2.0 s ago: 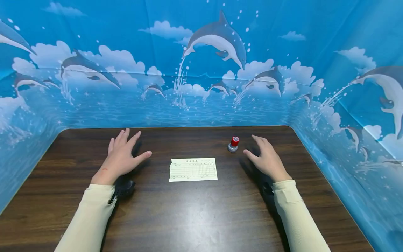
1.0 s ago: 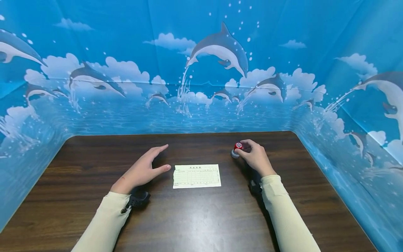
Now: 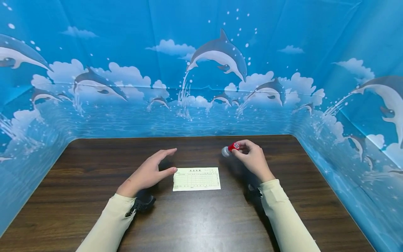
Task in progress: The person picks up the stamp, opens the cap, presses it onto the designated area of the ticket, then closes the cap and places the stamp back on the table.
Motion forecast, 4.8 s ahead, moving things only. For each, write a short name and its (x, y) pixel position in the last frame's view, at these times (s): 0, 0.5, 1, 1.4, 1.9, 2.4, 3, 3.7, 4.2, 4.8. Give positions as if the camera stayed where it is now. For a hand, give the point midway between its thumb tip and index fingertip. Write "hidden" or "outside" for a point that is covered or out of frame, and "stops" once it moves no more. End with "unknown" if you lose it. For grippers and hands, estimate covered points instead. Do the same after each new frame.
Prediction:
red and silver stamp: (232, 148) (215, 150) (202, 156) (201, 160) (201, 159) (201, 161) stops
translucent round stamp cap: (225, 152) (206, 153) (191, 159) (190, 161) (190, 159) (189, 161) stops
left hand: (173, 159) (186, 156) (191, 160) (189, 163) (189, 162) (188, 163) (188, 166) stops
right hand: (229, 148) (215, 149) (202, 155) (201, 158) (201, 160) (200, 163) (198, 164) (198, 164) (199, 163) (197, 166)

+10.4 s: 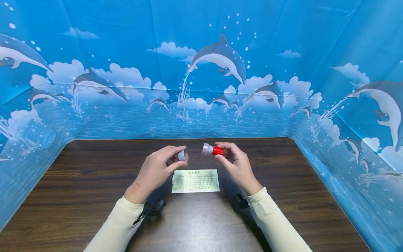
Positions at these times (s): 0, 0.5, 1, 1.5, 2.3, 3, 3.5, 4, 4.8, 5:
red and silver stamp: (213, 150) (217, 149) (218, 149) (222, 150) (221, 151) (224, 150) (226, 149) (225, 151) (223, 156) (223, 157)
translucent round stamp cap: (183, 156) (178, 153) (170, 155) (156, 159) (150, 160) (142, 159) stops
left hand: (181, 156) (176, 153) (169, 155) (155, 158) (145, 160) (136, 160) (144, 150) (175, 172) (178, 181) (177, 179)
right hand: (211, 152) (214, 149) (216, 150) (219, 151) (219, 152) (222, 150) (223, 149) (223, 150) (220, 156) (220, 156)

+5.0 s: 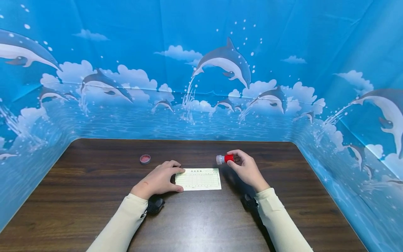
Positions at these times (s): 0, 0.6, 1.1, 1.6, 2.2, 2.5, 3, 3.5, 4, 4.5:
red and silver stamp: (225, 159) (225, 160) (225, 159) (223, 161) (221, 163) (219, 167) (219, 165) (214, 167) stops
left hand: (180, 180) (178, 172) stops
right hand: (223, 158) (222, 159) (223, 159) (222, 160) (218, 162) (215, 166) (212, 163) (209, 165) (207, 167) (208, 168)

